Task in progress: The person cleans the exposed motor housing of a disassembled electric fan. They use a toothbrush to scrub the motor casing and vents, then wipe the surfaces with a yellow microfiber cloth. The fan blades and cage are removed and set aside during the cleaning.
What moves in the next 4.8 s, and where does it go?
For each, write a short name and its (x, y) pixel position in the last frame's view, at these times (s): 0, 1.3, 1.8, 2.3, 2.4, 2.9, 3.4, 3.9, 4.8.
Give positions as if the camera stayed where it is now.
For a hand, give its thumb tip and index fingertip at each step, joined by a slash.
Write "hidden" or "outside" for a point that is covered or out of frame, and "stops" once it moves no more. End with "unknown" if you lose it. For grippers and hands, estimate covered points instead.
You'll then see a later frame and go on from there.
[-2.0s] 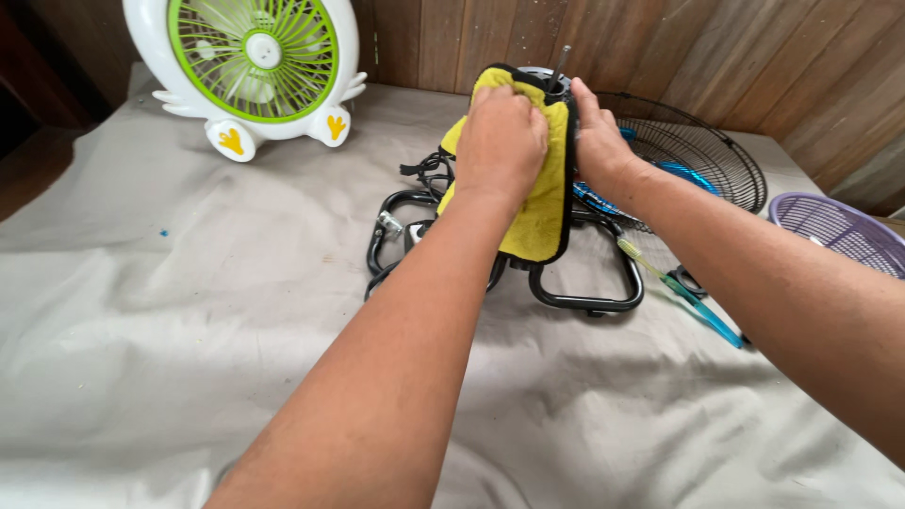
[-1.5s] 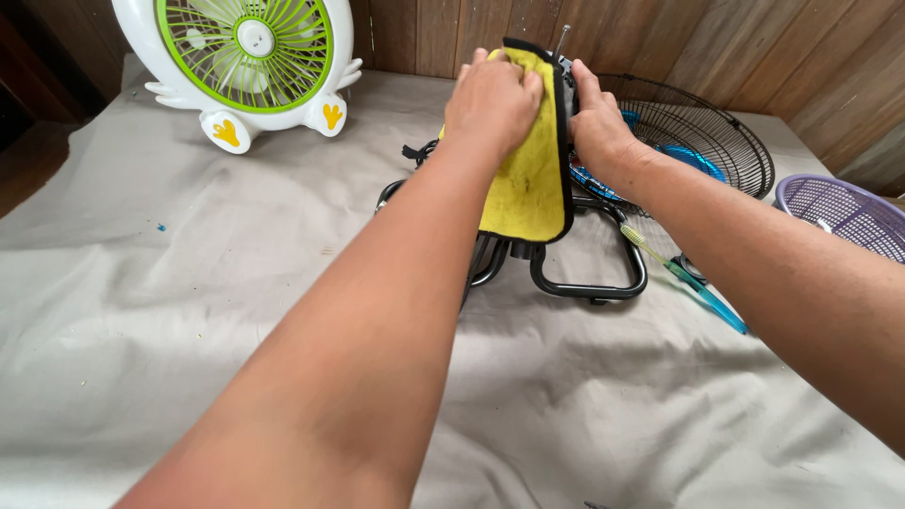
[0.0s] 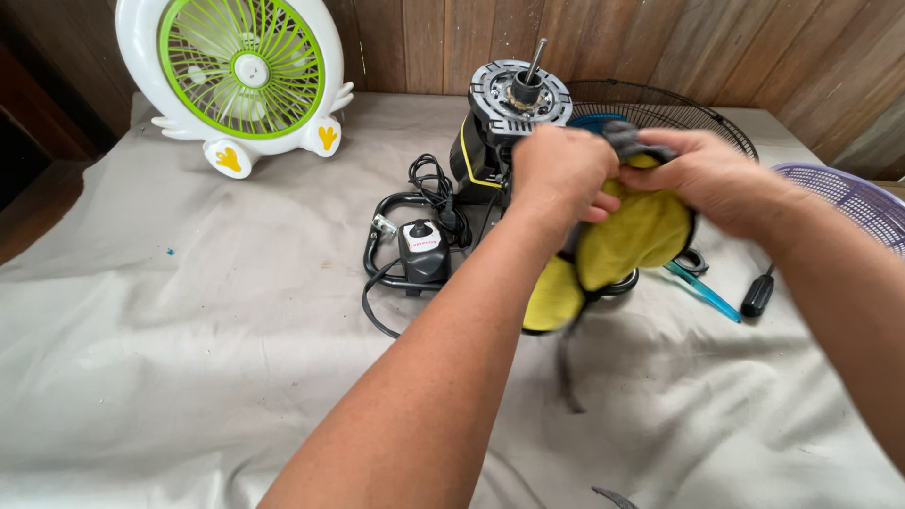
yellow and gray microfiber cloth: (615, 233) (574, 142) (579, 201) (594, 183) (621, 178) (603, 209) (592, 204) (568, 182) (589, 197)
left hand: (592, 148)/(595, 149) (546, 150)/(465, 81) (550, 148)/(466, 91) (553, 162)/(473, 93) (553, 162)/(471, 91) (560, 161)/(471, 98) (545, 177)/(475, 104) (542, 172)/(474, 100) (540, 187)/(475, 107)
right hand: (626, 171)/(605, 152) (554, 78)/(544, 51) (554, 125)/(554, 97) (579, 148)/(568, 107) (586, 140)/(582, 99) (589, 169)/(576, 142) (583, 160)/(576, 137) (537, 142)/(532, 114) (558, 153)/(546, 126)

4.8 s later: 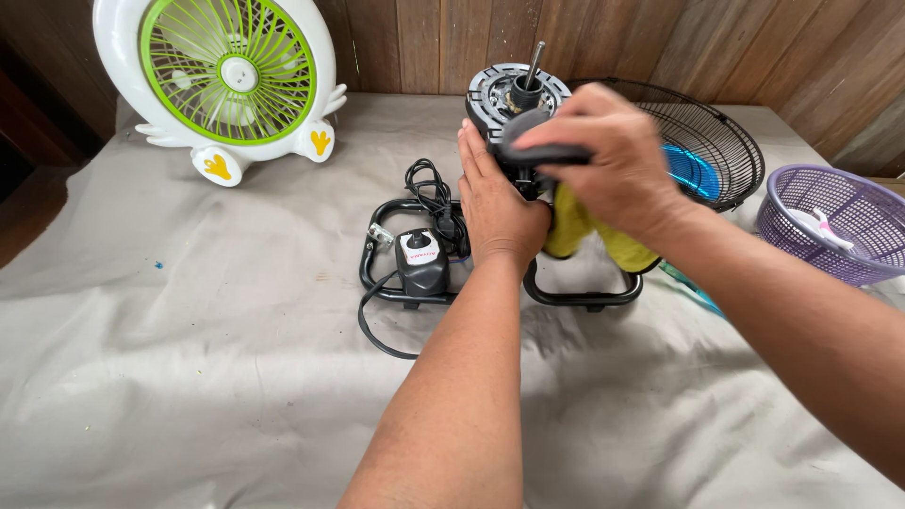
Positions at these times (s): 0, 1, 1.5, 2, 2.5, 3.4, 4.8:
yellow and gray microfiber cloth: (583, 212) (579, 171) (580, 174) (580, 201) (583, 199) (596, 243) (570, 277)
left hand: (531, 201)/(462, 122) (529, 201)/(458, 116) (527, 203)/(456, 116) (533, 202)/(460, 119) (534, 200)/(461, 115) (535, 198)/(462, 114) (545, 182)/(459, 115)
right hand: (549, 168)/(536, 141) (562, 73)/(550, 79) (563, 77)/(565, 82) (573, 121)/(569, 128) (575, 123)/(567, 134) (572, 157)/(557, 116) (541, 184)/(540, 164)

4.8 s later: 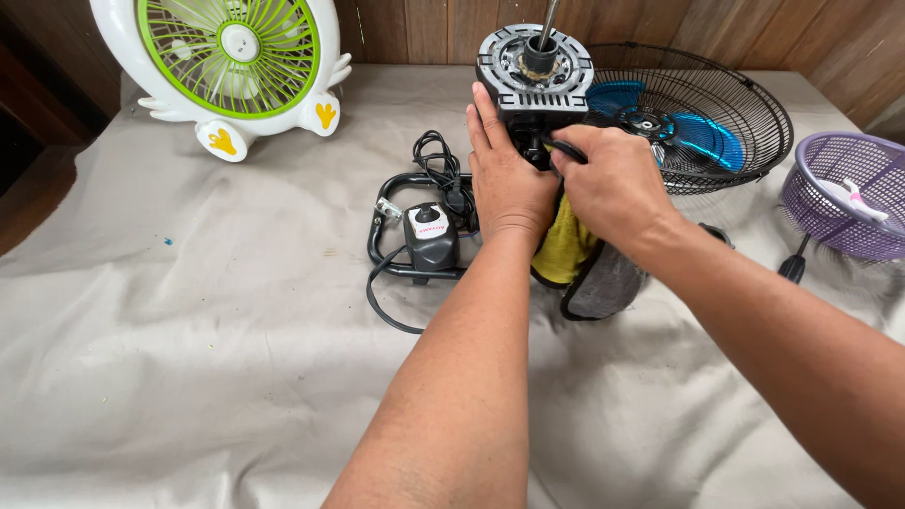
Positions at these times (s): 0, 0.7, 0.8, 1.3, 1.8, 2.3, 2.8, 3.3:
yellow and gray microfiber cloth: (583, 254) (591, 250) (590, 249) (584, 238) (584, 229) (586, 229) (591, 224) (582, 253)
left hand: (558, 154)/(469, 80) (539, 154)/(468, 86) (537, 147)/(467, 86) (528, 145)/(468, 85) (529, 149)/(469, 88) (532, 152)/(481, 93) (536, 153)/(482, 93) (519, 147)/(482, 97)
right hand: (555, 156)/(554, 134) (535, 162)/(552, 166) (529, 155)/(548, 164) (525, 143)/(541, 153) (519, 151)/(539, 157) (516, 160)/(548, 151) (525, 144)/(548, 129) (516, 159)/(527, 142)

